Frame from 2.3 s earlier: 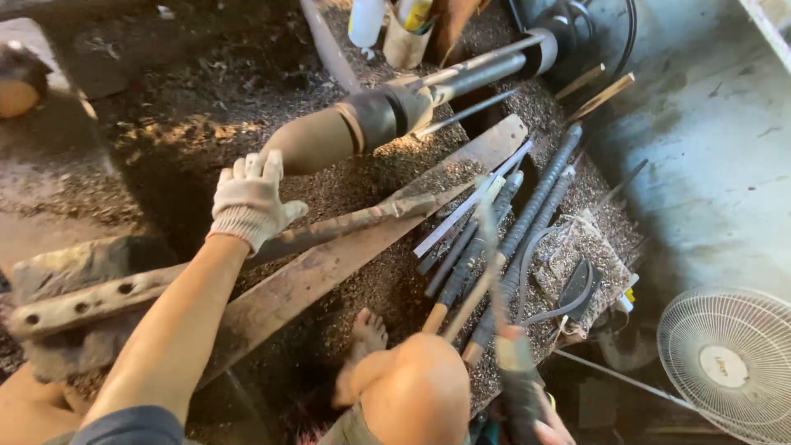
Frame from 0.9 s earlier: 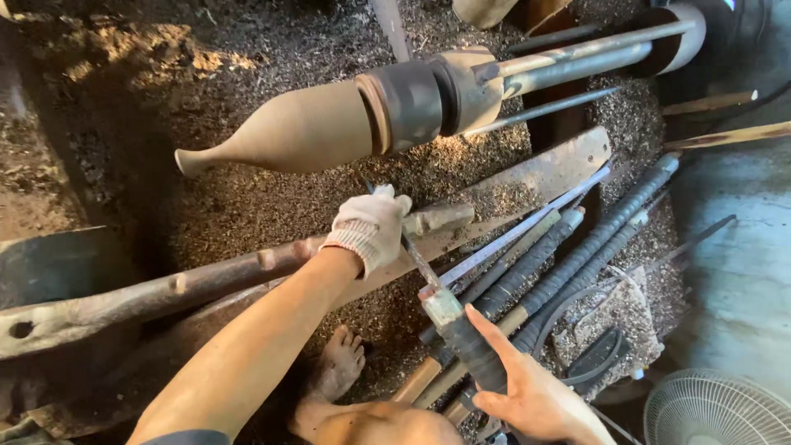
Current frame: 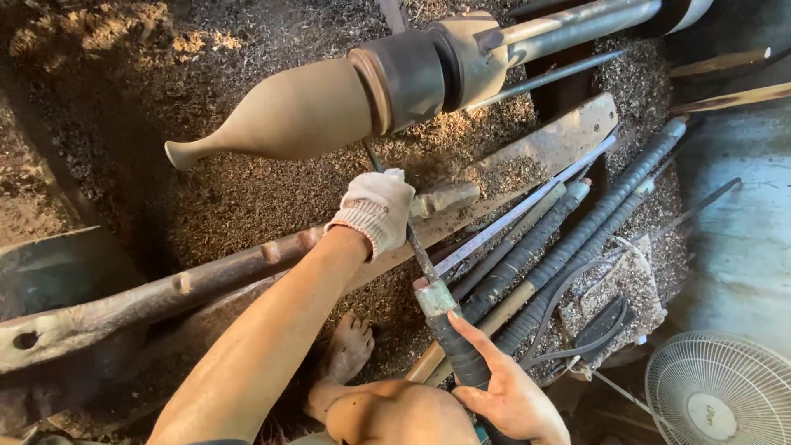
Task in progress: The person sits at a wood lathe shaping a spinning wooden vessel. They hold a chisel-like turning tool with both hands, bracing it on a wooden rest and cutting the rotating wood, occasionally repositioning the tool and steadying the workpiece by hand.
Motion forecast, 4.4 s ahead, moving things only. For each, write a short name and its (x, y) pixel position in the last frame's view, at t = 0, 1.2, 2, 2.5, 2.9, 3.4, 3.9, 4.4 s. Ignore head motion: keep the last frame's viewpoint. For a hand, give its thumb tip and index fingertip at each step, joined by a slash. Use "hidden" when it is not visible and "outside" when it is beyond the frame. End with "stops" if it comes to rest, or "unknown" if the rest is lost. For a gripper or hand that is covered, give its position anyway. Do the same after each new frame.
turning chisel with black-wrapped handle: (434, 293) (432, 294) (448, 282) (439, 287) (427, 293) (430, 294) (441, 285) (432, 288)
right hand: (455, 393)/(448, 314) (453, 398)/(448, 324) (497, 380)/(472, 309) (474, 392)/(462, 315) (449, 394)/(448, 325) (452, 388)/(451, 321) (482, 380)/(465, 310) (462, 386)/(453, 318)

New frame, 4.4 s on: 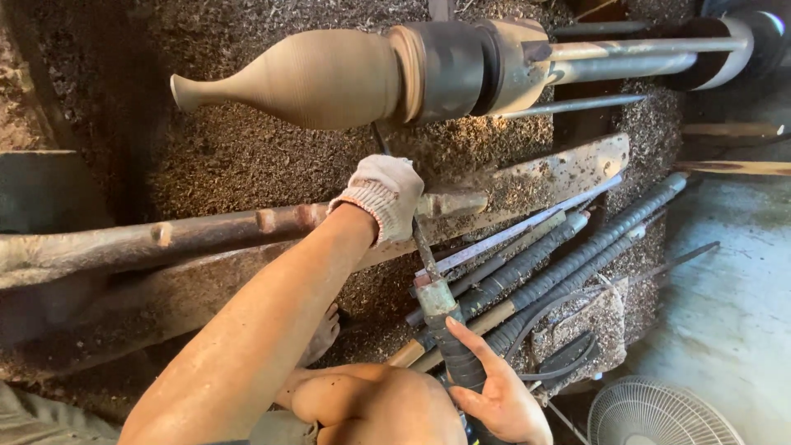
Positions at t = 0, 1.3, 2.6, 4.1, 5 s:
turning chisel with black-wrapped handle: (434, 292) (454, 288) (438, 291) (432, 290) (423, 292)
right hand: (450, 395)/(449, 324) (491, 390)/(476, 323) (456, 396)/(454, 329) (452, 393)/(446, 328) (430, 388)/(434, 326)

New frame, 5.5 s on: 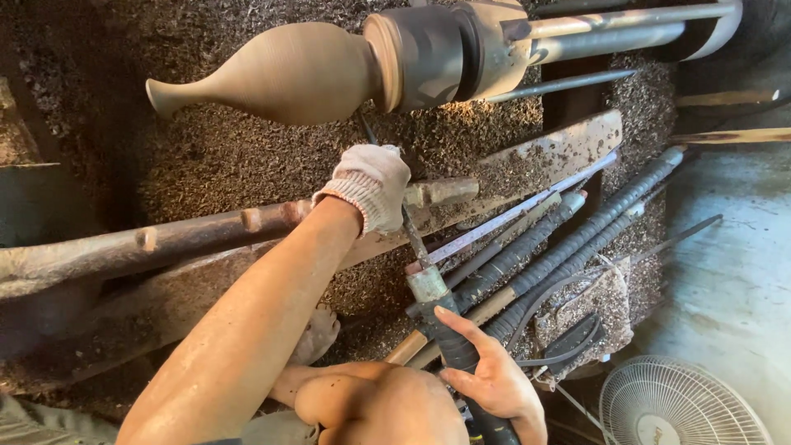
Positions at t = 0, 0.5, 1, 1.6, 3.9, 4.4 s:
turning chisel with black-wrapped handle: (425, 279) (422, 281) (421, 282) (414, 287) (425, 285) (413, 290)
left hand: (383, 214)/(380, 197) (385, 214)/(377, 197) (410, 151)/(398, 187) (377, 227)/(382, 199) (381, 230)/(382, 210) (380, 223)/(377, 208)
right hand: (444, 377)/(437, 314) (437, 378)/(435, 315) (435, 374)/(451, 287) (420, 376)/(437, 299) unknown

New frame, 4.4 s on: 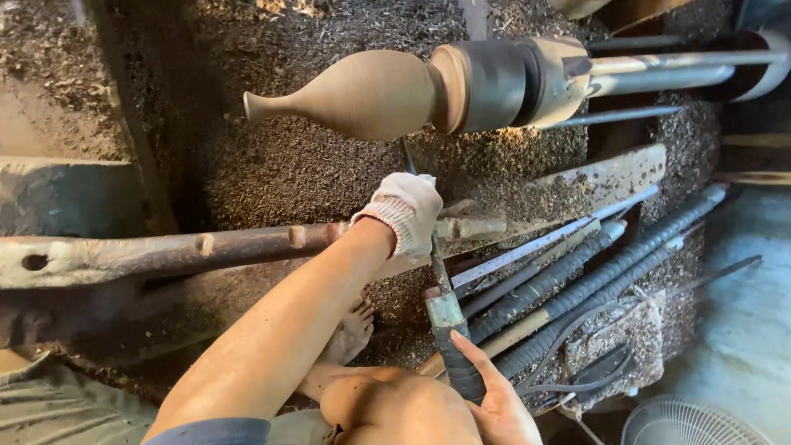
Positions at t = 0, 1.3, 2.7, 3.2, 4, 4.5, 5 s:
turning chisel with black-wrapped handle: (442, 305) (481, 300) (461, 306) stops
left hand: (416, 237)/(414, 222) (419, 228)/(416, 216) (422, 231)/(416, 213) (421, 231)/(419, 210) (422, 229)/(426, 194) stops
right hand: (444, 400)/(451, 337) (521, 402)/(497, 333) (479, 407)/(476, 346) (476, 407)/(475, 345) (477, 407)/(475, 343) (482, 410)/(478, 343) (475, 406)/(471, 344)

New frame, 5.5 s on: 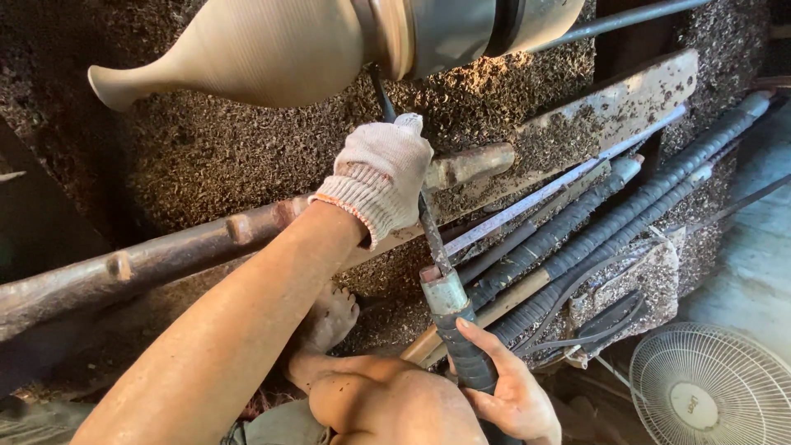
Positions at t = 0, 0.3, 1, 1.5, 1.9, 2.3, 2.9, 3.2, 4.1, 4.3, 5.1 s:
turning chisel with black-wrapped handle: (441, 288) (444, 288) (444, 285) (442, 287) (452, 284) (451, 286) (448, 286) (443, 287) (447, 286) (446, 288) (478, 276)
left hand: (404, 193)/(406, 148) (397, 197)/(395, 154) (395, 197)/(394, 156) (406, 191)/(406, 152) (396, 199)/(403, 174) (395, 200)/(399, 169) (400, 200)/(402, 173) (398, 200)/(403, 173) (398, 198)/(401, 174) (399, 202)/(403, 174) (401, 206)/(391, 188)
right hand: (460, 397)/(459, 326) (469, 397)/(464, 327) (471, 393)/(466, 324) (462, 395)/(461, 326) (481, 394)/(472, 324) (479, 395)/(471, 326) (472, 395)/(466, 326) (465, 398)/(460, 329) (471, 395)/(464, 326) (469, 396)/(462, 328) (538, 381)/(500, 305)

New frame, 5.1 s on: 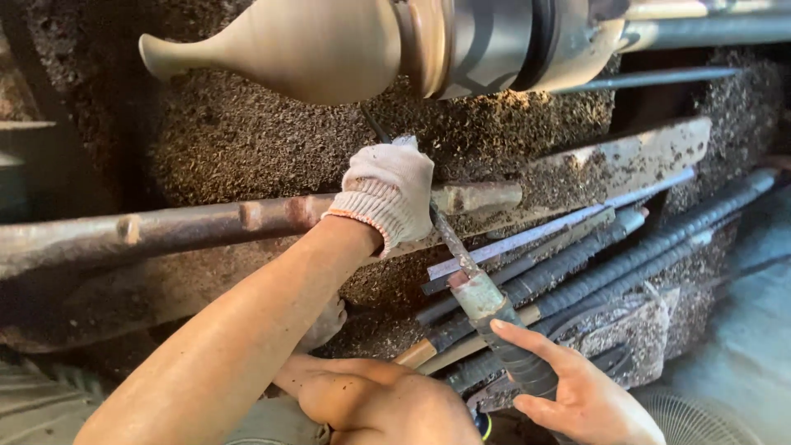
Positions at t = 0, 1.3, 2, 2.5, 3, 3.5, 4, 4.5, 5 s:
turning chisel with black-wrapped handle: (475, 292) (461, 296) (469, 292) (458, 294) (449, 301) stops
left hand: (409, 214)/(402, 194) (413, 215)/(408, 188) (411, 215)/(402, 197) (413, 213)/(408, 194) (413, 213)/(411, 188) (414, 221)/(409, 187) (416, 221)/(411, 180) (413, 221)/(415, 191) (413, 217)/(414, 189)
right hand: (520, 403)/(491, 324) (488, 408)/(481, 338) (507, 403)/(490, 331) (478, 408)/(474, 336) (459, 408)/(460, 339) (455, 405)/(458, 343) stops

